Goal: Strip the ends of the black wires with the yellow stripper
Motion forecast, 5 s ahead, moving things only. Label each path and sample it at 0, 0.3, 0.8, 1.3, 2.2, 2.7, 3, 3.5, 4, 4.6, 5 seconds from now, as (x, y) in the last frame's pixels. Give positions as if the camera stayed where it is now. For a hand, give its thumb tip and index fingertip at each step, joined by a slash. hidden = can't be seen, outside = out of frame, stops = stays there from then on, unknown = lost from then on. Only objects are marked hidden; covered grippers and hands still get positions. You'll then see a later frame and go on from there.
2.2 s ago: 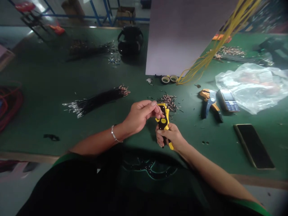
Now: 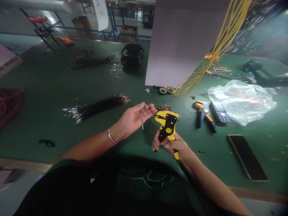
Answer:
yellow and black wire stripper: (169, 130) (169, 130) (172, 131) (177, 133) (173, 133) (175, 131) (175, 132) (174, 133) (172, 134) (169, 135) (166, 137)
short black wire: (142, 110) (142, 110) (143, 112) (144, 117) (141, 116) stops
left hand: (145, 103)/(147, 105) (146, 104)/(147, 106) (148, 105)/(150, 108) (152, 109)/(154, 115) (153, 110)/(153, 115) (152, 110)/(152, 115) (151, 110)/(151, 115) (151, 109)/(150, 114) (151, 109)/(150, 114) (149, 106)/(148, 112) (150, 106)/(147, 113)
right hand: (166, 147)/(158, 138) (165, 146)/(158, 137) (165, 146)/(161, 139) (169, 148)/(166, 141) (168, 149)/(163, 142) (171, 148)/(165, 141) (171, 148)/(165, 141) (169, 149)/(165, 143) (165, 148)/(164, 144) (161, 148)/(161, 144) (159, 150)/(159, 146)

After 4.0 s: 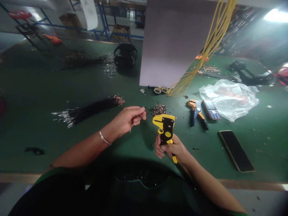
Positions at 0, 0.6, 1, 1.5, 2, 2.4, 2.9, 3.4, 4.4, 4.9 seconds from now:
yellow and black wire stripper: (167, 134) (165, 135) (162, 137) (161, 137) (158, 137) (157, 136) (157, 136) (157, 138) (162, 131) (163, 128)
short black wire: (136, 116) (135, 115) (136, 116) (136, 117) (134, 117) (134, 117) (134, 117) (133, 116) (129, 115) (140, 121)
left hand: (146, 110)/(145, 115) (143, 107)/(143, 113) (145, 107)/(142, 114) (145, 107)/(141, 117) (145, 108)/(140, 117) (144, 110)/(140, 117) (144, 109)/(140, 117) (145, 108)/(139, 117) (139, 103)/(136, 112) (148, 111)/(148, 119)
right hand: (161, 149)/(160, 144) (157, 149)/(157, 145) (155, 151)/(156, 147) (154, 151)/(155, 147) (154, 151)/(154, 147) (154, 153)/(153, 146) (156, 154)/(153, 146) (156, 156)/(152, 149) (156, 147)/(153, 138) (156, 144)/(153, 131)

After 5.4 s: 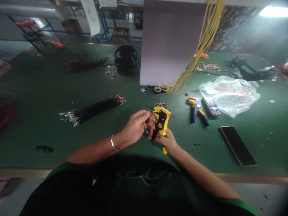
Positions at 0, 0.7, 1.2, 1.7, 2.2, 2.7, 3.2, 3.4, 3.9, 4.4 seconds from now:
yellow and black wire stripper: (161, 125) (160, 126) (157, 128) (156, 128) (160, 126) (164, 128) (166, 127) (167, 128) (168, 128) (171, 128)
short black wire: (144, 121) (148, 123) (151, 124) (151, 124) (149, 123) (148, 122) (145, 124) (144, 125) (144, 127) (147, 127)
left hand: (152, 113)/(152, 120) (153, 116)/(152, 124) (154, 118)/(153, 123) (153, 118)/(153, 122) (154, 117)/(153, 124) (154, 115)/(154, 123) (153, 115)/(153, 123) (153, 117)/(155, 124) (154, 120)/(158, 123) (154, 121)/(155, 130)
right hand: (155, 139)/(153, 130) (157, 137)/(157, 134) (160, 138)/(160, 134) (160, 138)/(160, 135) (158, 138)/(159, 136) (157, 138)/(158, 135) (157, 139)/(159, 137) (158, 140)/(160, 138) (159, 136)/(161, 137) (161, 136)/(163, 138)

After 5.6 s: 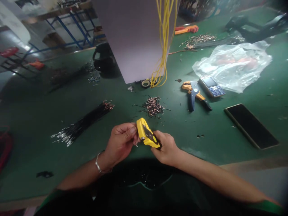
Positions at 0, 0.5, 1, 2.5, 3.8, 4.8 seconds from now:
yellow and black wire stripper: (148, 136) (148, 136) (148, 137) (157, 123) (158, 121) (159, 125)
short black wire: (134, 136) (130, 137) (129, 138) (123, 127) (126, 122) (134, 130)
left hand: (139, 129)/(136, 142) (139, 132)/(138, 142) (139, 136)/(139, 145) (128, 119)/(125, 130) (128, 116)/(132, 117) (136, 123)/(140, 126)
right hand: (154, 145)/(155, 144) (154, 146)/(158, 146) (154, 146)/(158, 147) (155, 138)/(152, 130) (157, 138)/(150, 128) (154, 140)/(151, 133)

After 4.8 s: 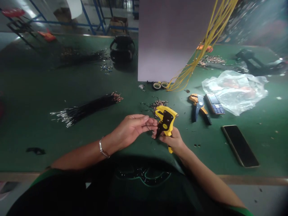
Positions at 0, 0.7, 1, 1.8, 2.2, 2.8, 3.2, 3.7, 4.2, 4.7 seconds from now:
yellow and black wire stripper: (166, 126) (158, 129) (159, 129) (158, 129) (158, 129) (159, 126) (165, 125) (165, 125) (164, 125) (162, 127)
short black wire: (147, 124) (147, 125) (146, 124) (147, 125) (147, 125) (145, 123) (138, 117) (137, 116) (144, 120) (148, 126)
left hand: (151, 118)/(154, 122) (148, 116)/(151, 118) (148, 117)/(150, 120) (149, 117)/(150, 122) (150, 118)/(150, 122) (148, 115)/(149, 122) (143, 108)/(143, 114) (142, 107)/(142, 113) (147, 113)/(149, 118) (152, 120)/(154, 122)

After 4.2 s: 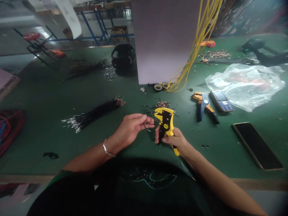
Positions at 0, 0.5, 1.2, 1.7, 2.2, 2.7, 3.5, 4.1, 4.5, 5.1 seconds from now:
yellow and black wire stripper: (166, 127) (164, 128) (163, 129) (159, 130) (158, 131) (159, 131) (160, 129) (160, 130) (156, 132) (166, 125)
short black wire: (144, 123) (148, 128) (149, 130) (150, 128) (147, 129) (149, 128) (150, 126) (151, 127) (147, 127) (146, 126)
left hand: (147, 116)/(149, 121) (152, 122)/(155, 124) (152, 122)/(154, 126) (152, 122)/(153, 125) (152, 123)/(154, 127) (154, 122)/(154, 126) (154, 125)/(154, 128) (154, 125)/(153, 133) (154, 125)/(151, 135) (152, 123)/(151, 130)
right hand: (162, 141)/(157, 131) (159, 141)/(158, 138) (159, 139)/(159, 137) (163, 141)/(164, 138) (163, 141)/(162, 135) (162, 141)/(163, 139) (160, 140)/(162, 140) (157, 143)/(157, 139) (158, 144)/(156, 142) (165, 138)/(163, 134)

